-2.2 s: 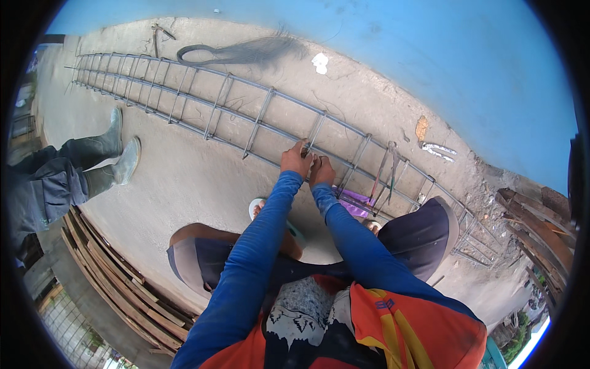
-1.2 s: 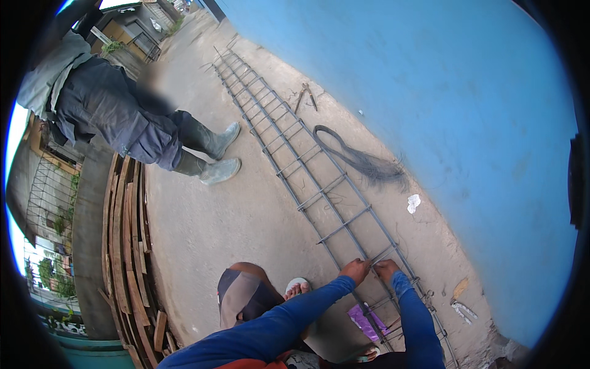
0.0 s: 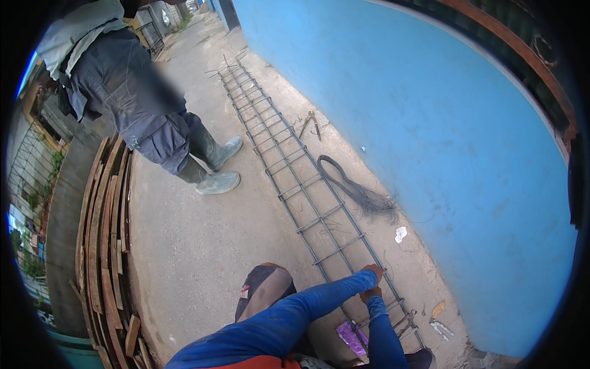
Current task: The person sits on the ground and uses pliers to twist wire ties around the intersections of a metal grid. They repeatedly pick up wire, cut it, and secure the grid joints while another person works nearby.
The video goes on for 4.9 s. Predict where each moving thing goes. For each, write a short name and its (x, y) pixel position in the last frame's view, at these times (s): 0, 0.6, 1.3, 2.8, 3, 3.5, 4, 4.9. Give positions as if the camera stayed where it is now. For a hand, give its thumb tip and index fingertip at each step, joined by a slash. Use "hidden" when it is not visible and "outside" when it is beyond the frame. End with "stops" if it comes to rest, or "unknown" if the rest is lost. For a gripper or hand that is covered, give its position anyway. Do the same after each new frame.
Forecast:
metal tying pliers: (405, 323) (405, 323) (405, 323) (405, 323) (405, 323) (406, 330) (406, 326) (414, 333)
left hand: (376, 278)/(375, 274) (397, 274)/(393, 269) (391, 284)/(390, 273) (379, 322)/(381, 305) (379, 323)/(380, 306) (380, 320)/(382, 303) (413, 335)/(439, 307) (432, 339)/(451, 305)
right hand: (360, 288)/(362, 287) (360, 285)/(354, 286) (356, 283)/(363, 280) (355, 276)/(362, 277) (364, 277)/(371, 277) (392, 318)/(409, 319) (389, 317)/(403, 316) (402, 306)/(407, 304)

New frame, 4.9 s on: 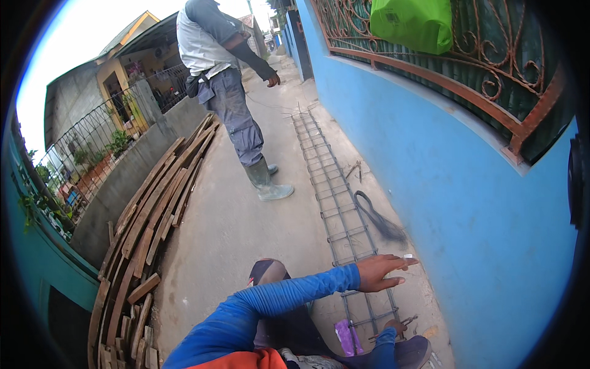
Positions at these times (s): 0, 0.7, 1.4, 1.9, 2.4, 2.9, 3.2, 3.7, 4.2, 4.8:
metal tying pliers: (399, 326) (405, 276) (366, 316) (366, 313) (372, 310) (371, 311) (370, 312) (370, 311) (369, 309) (379, 292)
left hand: (402, 283)/(416, 256) (356, 258)/(353, 249) (345, 302)/(348, 294) (341, 305)/(344, 297) (345, 303)/(344, 303) (345, 304)/(342, 304) (345, 304)/(343, 304) (346, 306)/(344, 306) (346, 308)/(344, 307) (344, 344)/(345, 340)
right hand: (397, 321)/(402, 322) (409, 271)/(413, 262) (367, 314)/(365, 315) (368, 311)/(368, 312) (366, 315)/(371, 311) (368, 312)/(371, 310) (368, 313)/(371, 310) (366, 315)/(367, 311) (361, 315)/(363, 313) (377, 307)/(377, 304)

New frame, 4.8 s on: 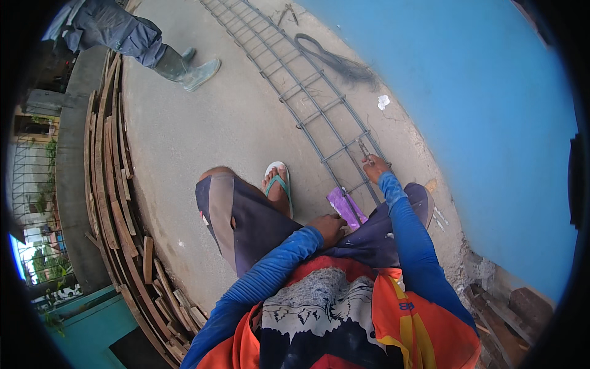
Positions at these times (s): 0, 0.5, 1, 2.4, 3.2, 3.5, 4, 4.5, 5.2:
metal tying pliers: (367, 155) (359, 157) (358, 154) (355, 160) (357, 159) (359, 165) (361, 164) (359, 170) (358, 174)
left hand: (347, 229)/(347, 222) (355, 216)/(359, 210) (350, 203)/(352, 200) (346, 163)/(345, 157) (353, 160)/(357, 162) (359, 157)/(362, 163) (360, 153)/(367, 163) stops
right hand: (366, 167)/(364, 162) (363, 171)/(362, 168) (366, 168)/(365, 163) (363, 173)/(368, 171) (363, 176)/(361, 164) (362, 173)/(370, 173) (364, 173)/(374, 174) (366, 173)/(367, 185) (367, 177)/(366, 185)

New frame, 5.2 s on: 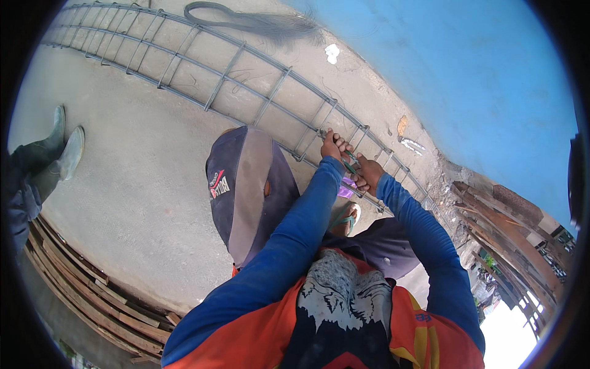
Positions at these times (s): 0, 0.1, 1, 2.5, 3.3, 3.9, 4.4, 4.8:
metal tying pliers: (347, 159) (353, 159) (340, 155) (332, 158) stops
left hand: (328, 127)/(339, 135) (328, 127)/(338, 136) (321, 126)/(327, 128) (307, 116)/(311, 114) (261, 103)/(254, 102) (275, 103)/(265, 89) (270, 105)/(266, 92) (264, 107)/(257, 91)
right hand: (356, 156)/(356, 163) (352, 162)/(361, 155) (344, 164)/(343, 162) (318, 124)/(314, 128) (274, 98)/(276, 96) (280, 100)/(279, 97) (281, 107)/(280, 102) (279, 107)/(274, 103)

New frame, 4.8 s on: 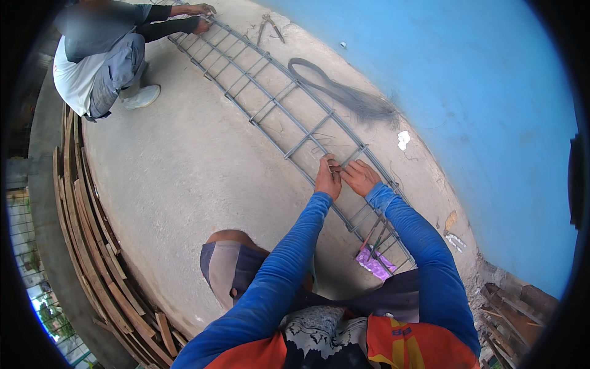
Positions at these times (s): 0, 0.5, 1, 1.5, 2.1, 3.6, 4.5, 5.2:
metal tying pliers: (377, 234) (377, 234) (396, 217) (397, 231) (392, 212) (358, 155) (345, 165) (342, 170)
left hand: (335, 173)/(333, 157) (332, 171)/(332, 164) (332, 175)/(334, 168) (326, 178)/(323, 166) (329, 184)/(324, 167) (337, 179)/(336, 175) stops
right hand: (348, 177)/(344, 172) (349, 169)/(351, 169) (377, 213)/(390, 214) (368, 229)/(378, 225) (359, 219)/(360, 207) (379, 187)/(376, 179) (371, 191)/(368, 180) (361, 189)/(365, 205)

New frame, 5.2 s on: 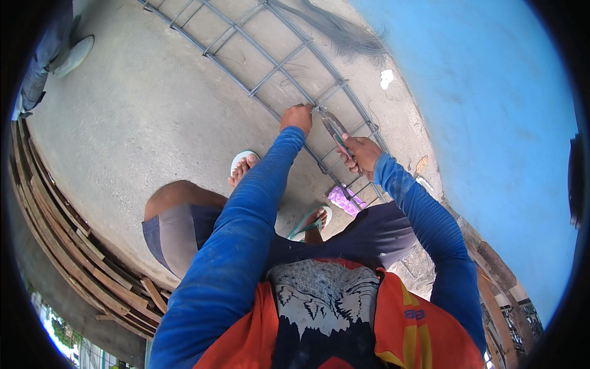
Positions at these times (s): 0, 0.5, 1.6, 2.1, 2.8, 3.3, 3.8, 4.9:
metal tying pliers: (336, 132) (342, 129) (341, 123) (340, 115) (344, 129) (334, 136) (335, 130) (337, 136)
left hand: (308, 114)/(308, 109) (308, 115)/(308, 109) (306, 116)/(307, 110) (306, 114)/(305, 111) (296, 108)/(294, 102) (302, 115)/(300, 112) (305, 115)/(305, 108) (308, 119)/(309, 113)
right hand: (342, 134)/(344, 150) (352, 143)/(352, 144) (354, 144)/(346, 127) (363, 128)/(352, 110) (346, 136)/(359, 127) (333, 149)/(332, 161) (343, 144)/(352, 146) (354, 146)/(346, 161)

